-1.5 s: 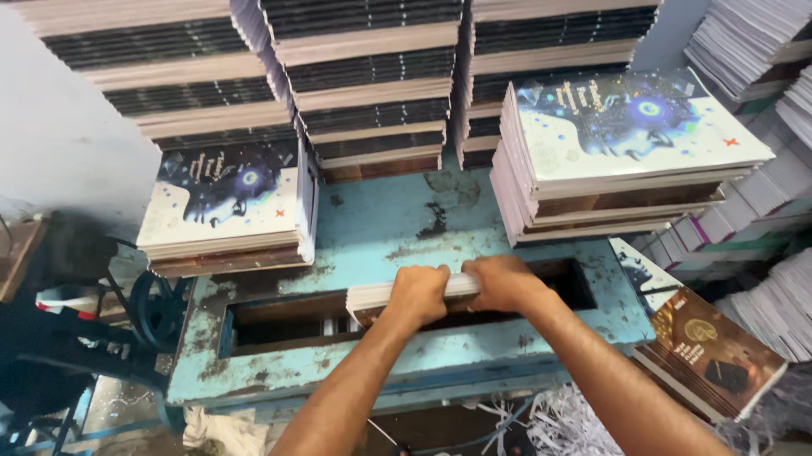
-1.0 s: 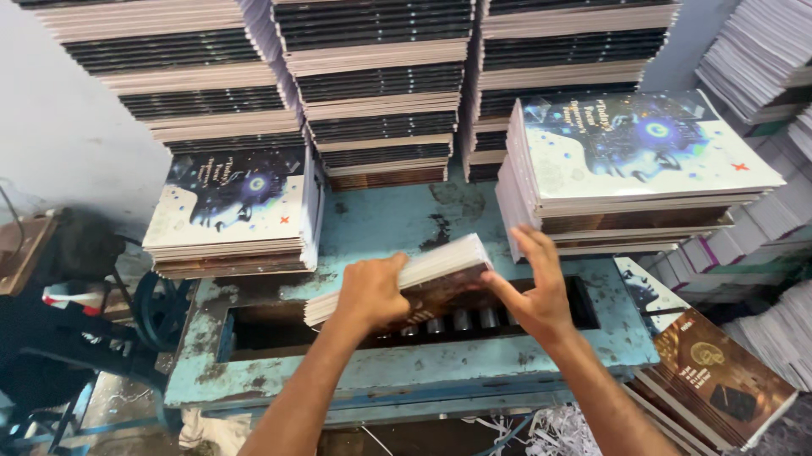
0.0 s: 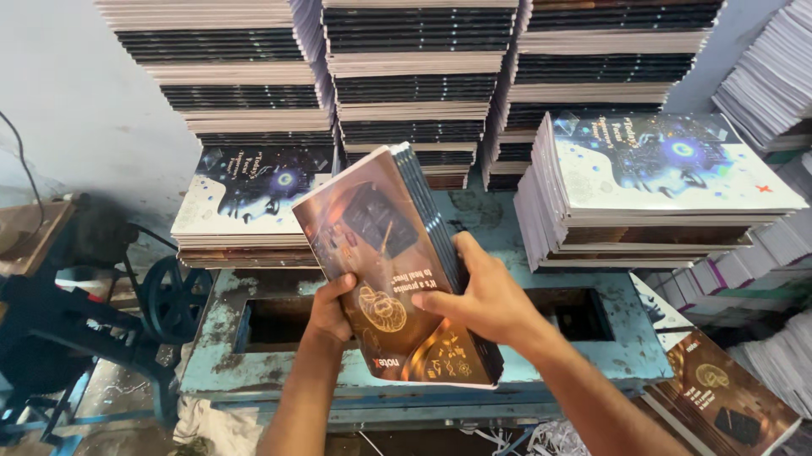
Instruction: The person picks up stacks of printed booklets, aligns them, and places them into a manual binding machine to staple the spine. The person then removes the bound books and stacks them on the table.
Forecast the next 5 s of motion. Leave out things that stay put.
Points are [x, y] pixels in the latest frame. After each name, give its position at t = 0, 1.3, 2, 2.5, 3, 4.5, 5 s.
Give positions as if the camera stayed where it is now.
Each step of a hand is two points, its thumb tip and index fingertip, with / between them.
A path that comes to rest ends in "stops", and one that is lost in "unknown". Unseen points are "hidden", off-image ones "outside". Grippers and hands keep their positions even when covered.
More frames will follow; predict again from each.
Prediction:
bundle of brown-gold cover booklets: [396, 266] [686, 106] [654, 127] [660, 134] [645, 136] stops
bundle of blue-white face cover booklets: [251, 193] [251, 193] [251, 193] [251, 193] [251, 193] [265, 209] [304, 226]
left hand: [350, 280]/[370, 261] [386, 226]/[403, 231] [391, 248]/[404, 253] [358, 290]/[368, 295] [237, 277]/[244, 277] [225, 313]/[211, 279] [320, 352]/[298, 309]
right hand: [416, 300]/[439, 259] [696, 119]/[694, 116] [674, 133]/[659, 130] [679, 152]/[700, 202] [455, 182]/[464, 201] [339, 219]/[348, 227] [338, 231]/[340, 235]

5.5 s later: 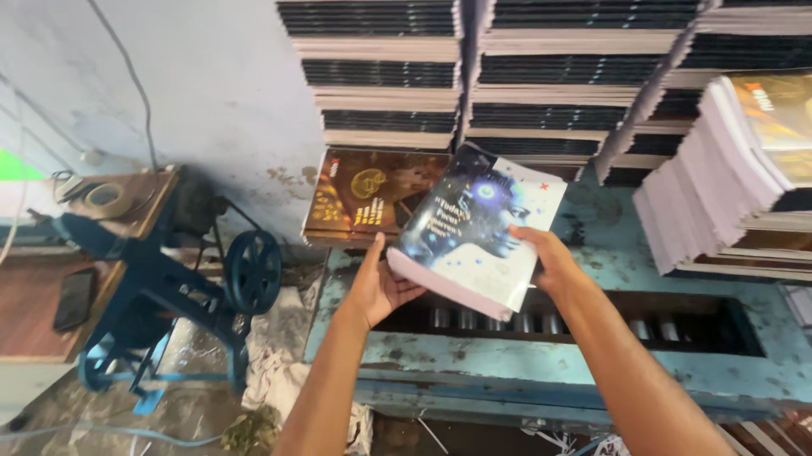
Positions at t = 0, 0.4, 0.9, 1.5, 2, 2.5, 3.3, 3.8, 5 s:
bundle of blue-white face cover booklets: [480, 231] [557, 216] [577, 205] [578, 206] [575, 207] [599, 206] [609, 221] [695, 277] [768, 322]
left hand: [379, 237]/[417, 255] [490, 254]/[489, 243] [513, 250]/[499, 220] [507, 236]/[510, 200] [515, 238]/[494, 184] [548, 210]/[569, 129] [624, 227]/[608, 177] [640, 273]/[604, 225] [665, 349]/[674, 295]
right hand: [513, 229]/[507, 225] [582, 235]/[577, 215] [593, 237]/[594, 204] [586, 246]/[585, 211] [582, 258]/[579, 229] [586, 259]/[582, 230] [618, 268]/[617, 227] [699, 310]/[690, 264] outside/[762, 298]

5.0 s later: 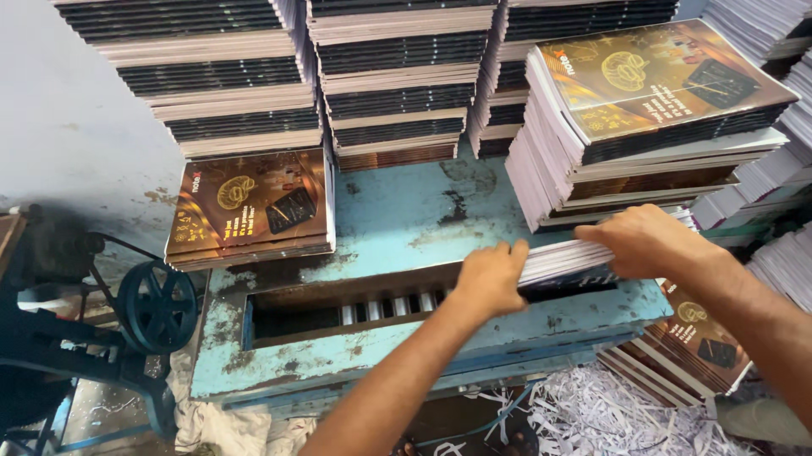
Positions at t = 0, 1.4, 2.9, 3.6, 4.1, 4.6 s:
bundle of blue-white face cover booklets: [565, 263] [542, 256] [483, 276] [442, 282] stops
left hand: [521, 300]/[521, 251] [492, 276]/[492, 250] [434, 292]/[444, 271] [440, 303]/[430, 238] [437, 290]/[429, 269] [441, 288]/[429, 266]
right hand: [622, 260]/[584, 239] [588, 246]/[551, 224] [510, 286]/[491, 259] [462, 292]/[440, 248] [456, 305]/[448, 237] [459, 291]/[455, 252]

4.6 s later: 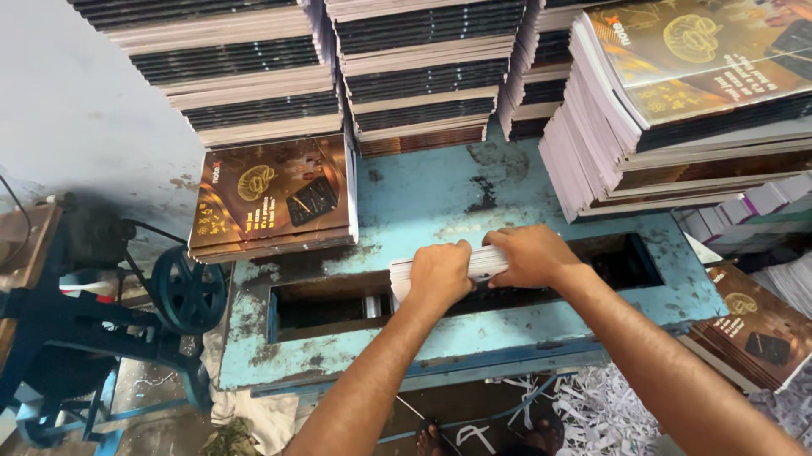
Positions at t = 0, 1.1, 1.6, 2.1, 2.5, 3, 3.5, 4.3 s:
left hand: [472, 281]/[460, 258] [474, 285]/[461, 262] [469, 280]/[460, 262] [473, 284]/[461, 263] [473, 287]/[461, 264] [476, 292]/[462, 268] [479, 292]/[461, 269] [486, 295]/[461, 264]
right hand: [493, 286]/[488, 244] [508, 385]/[505, 383] [505, 381]/[506, 372] [513, 380]/[506, 367] [602, 368]/[599, 361] [577, 273]/[568, 269] [488, 297]/[493, 253] [490, 296]/[505, 257]

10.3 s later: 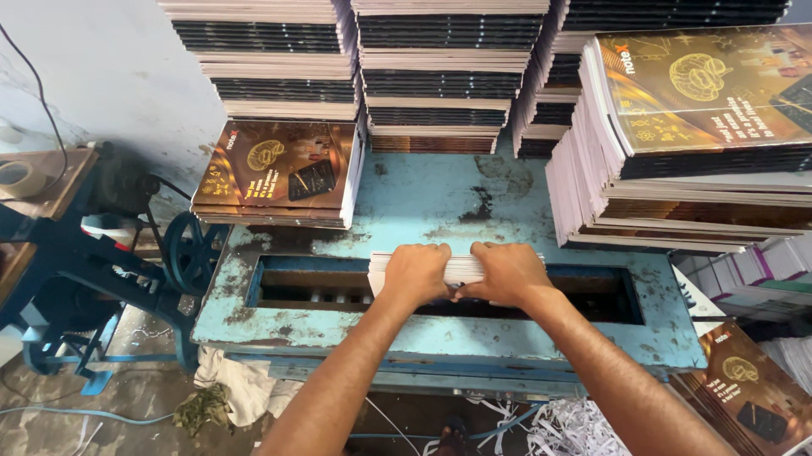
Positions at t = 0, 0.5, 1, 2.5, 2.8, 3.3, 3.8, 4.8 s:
bundle of blue-white face cover booklets: [458, 274] [459, 271] [457, 271] [448, 276] [447, 275] [451, 278] [450, 277] [480, 233]
left hand: [456, 299]/[437, 265] [452, 286]/[448, 246] [446, 273]/[447, 252] [429, 298]/[412, 261] [430, 299]/[410, 264] [430, 301]/[411, 267] [428, 299]/[412, 259] [429, 273]/[433, 259]
right hand: [455, 297]/[482, 263] [457, 284]/[475, 254] [454, 280]/[461, 249] [449, 297]/[463, 253] [452, 293]/[464, 261] [463, 295]/[456, 265] [455, 296]/[444, 266] [529, 249]/[514, 217]

